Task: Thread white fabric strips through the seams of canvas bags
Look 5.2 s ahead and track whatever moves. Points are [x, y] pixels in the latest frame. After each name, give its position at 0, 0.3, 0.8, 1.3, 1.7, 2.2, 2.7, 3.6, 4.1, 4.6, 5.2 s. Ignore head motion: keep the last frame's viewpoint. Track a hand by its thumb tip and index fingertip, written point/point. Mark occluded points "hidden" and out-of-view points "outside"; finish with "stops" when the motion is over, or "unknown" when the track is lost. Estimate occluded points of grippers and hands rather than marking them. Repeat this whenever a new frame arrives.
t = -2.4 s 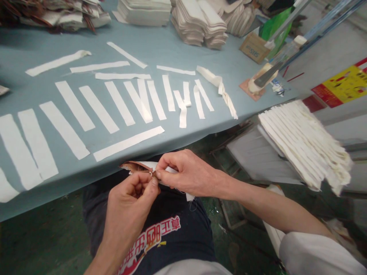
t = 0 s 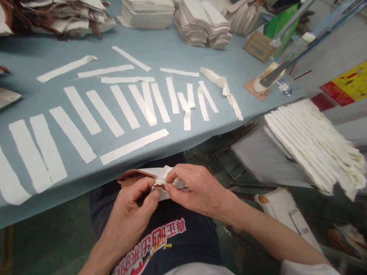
canvas bag with brown lining: [150, 179] [149, 182] [152, 197] [144, 207] [148, 191] [156, 190] [148, 181] [148, 186] [145, 191] [143, 192] [147, 187]
white fabric strip: [165, 174] [160, 175] [157, 180] [152, 184] [156, 180] [162, 180] [159, 175] [153, 173] [149, 177] stops
left hand: [158, 188]/[163, 196] [157, 192]/[159, 197] [150, 190]/[148, 201] [131, 187]/[141, 203] [151, 189]/[150, 196] [149, 183]/[149, 193] [152, 177]/[156, 184] [146, 170]/[155, 177] unknown
right hand: [168, 183]/[168, 186] [165, 189]/[162, 191] [157, 192]/[155, 191] [151, 201]/[147, 190] [156, 193]/[152, 182] [170, 184]/[167, 185] [158, 177]/[155, 167] [150, 169]/[152, 174] [147, 173]/[146, 176] [145, 174]/[144, 175] [148, 174]/[145, 175]

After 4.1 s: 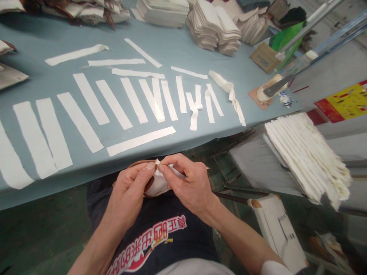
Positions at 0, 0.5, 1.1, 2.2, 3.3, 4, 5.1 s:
canvas bag with brown lining: [156, 184] [154, 185] [157, 180] [152, 196] [140, 192] [145, 184] [146, 173]
white fabric strip: [161, 170] [159, 171] [161, 172] [168, 192] [148, 175] [147, 187] [195, 161]
right hand: [159, 166]/[157, 169] [156, 167]/[154, 169] [159, 167]/[155, 169] [143, 173]/[162, 176] [145, 193]/[152, 179] [168, 189]/[179, 207] [158, 162]/[150, 170]

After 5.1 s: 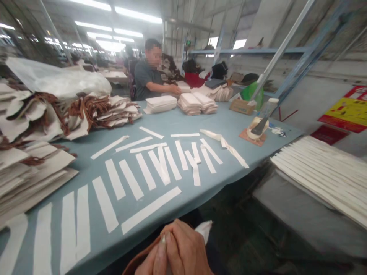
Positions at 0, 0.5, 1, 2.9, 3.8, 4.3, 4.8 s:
canvas bag with brown lining: [158, 252] [154, 272] outside outside outside outside outside
white fabric strip: [203, 230] [184, 253] outside outside hidden hidden hidden

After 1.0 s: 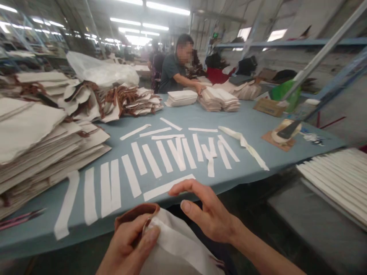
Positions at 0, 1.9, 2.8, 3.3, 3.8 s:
canvas bag with brown lining: [167, 248] [142, 246] [137, 247] [137, 267] [154, 239]
white fabric strip: [175, 241] [153, 269] hidden hidden hidden
left hand: [154, 232]/[155, 228] [133, 245]/[140, 243] outside unknown
right hand: [179, 207]/[171, 199] [147, 230]/[156, 240] outside outside outside/[188, 266]

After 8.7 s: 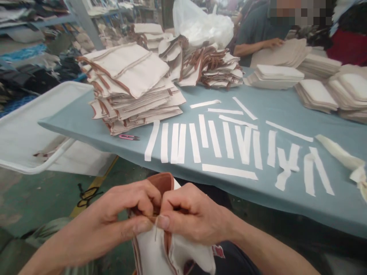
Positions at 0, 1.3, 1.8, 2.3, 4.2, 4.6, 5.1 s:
canvas bag with brown lining: [166, 237] [147, 218] [159, 215] [149, 249] [165, 245] [161, 252] outside
left hand: [151, 219]/[138, 229] [132, 220]/[134, 229] [142, 207]/[145, 219] [140, 216]/[143, 229] [150, 224]/[152, 238] [159, 224]/[148, 241] [139, 237]/[134, 255]
right hand: [145, 242]/[175, 232] [158, 182]/[166, 191] [167, 183]/[167, 190] [140, 223]/[152, 219] [169, 222]/[166, 229] [163, 221]/[167, 229] [136, 271]/[159, 249]

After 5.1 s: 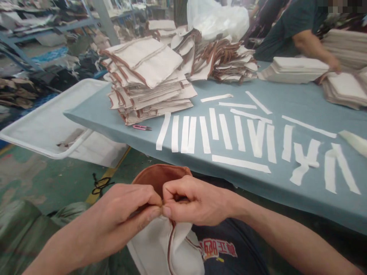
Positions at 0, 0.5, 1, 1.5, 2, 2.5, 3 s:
canvas bag with brown lining: [163, 233] [162, 226] [167, 222] [173, 224] [170, 225] [174, 220] [171, 217]
left hand: [156, 203]/[151, 219] [140, 182]/[136, 203] [155, 196]/[150, 207] [157, 195]/[149, 208] [152, 184]/[142, 196] [158, 181]/[150, 199] [158, 181]/[152, 202]
right hand: [155, 226]/[175, 213] [176, 176]/[179, 184] [172, 174]/[165, 180] [173, 175]/[168, 182] [175, 171]/[168, 175] [152, 198]/[166, 182] [160, 193]/[167, 189]

